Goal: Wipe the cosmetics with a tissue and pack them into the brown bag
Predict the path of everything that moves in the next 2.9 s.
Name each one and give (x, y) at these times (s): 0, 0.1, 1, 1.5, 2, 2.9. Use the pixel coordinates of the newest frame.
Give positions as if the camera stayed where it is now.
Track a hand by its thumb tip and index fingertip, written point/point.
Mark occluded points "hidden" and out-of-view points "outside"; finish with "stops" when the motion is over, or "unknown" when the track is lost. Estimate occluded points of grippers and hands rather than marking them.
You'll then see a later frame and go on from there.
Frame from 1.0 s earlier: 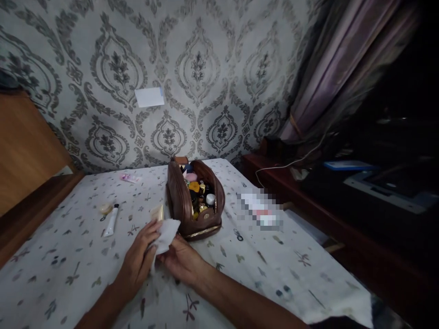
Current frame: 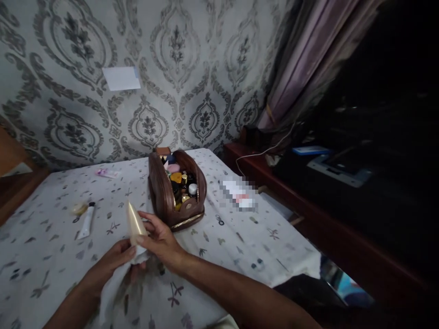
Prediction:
cream-gold cosmetic tube with white cap: (136, 226) (138, 225) (138, 225) (172, 151) (182, 156) hidden
white tissue: (118, 279) (117, 278) (120, 276) (123, 263) (123, 263) (124, 268)
left hand: (139, 245)/(142, 252) (140, 243)/(141, 253) (137, 245)/(140, 249) (135, 237)/(137, 242) (137, 239)/(139, 246) (138, 242)/(141, 251)
right hand: (135, 240)/(136, 213) (133, 244)/(137, 212) (129, 245)/(135, 212) (172, 155)/(169, 153) (181, 157)/(180, 148) (176, 169)/(174, 163)

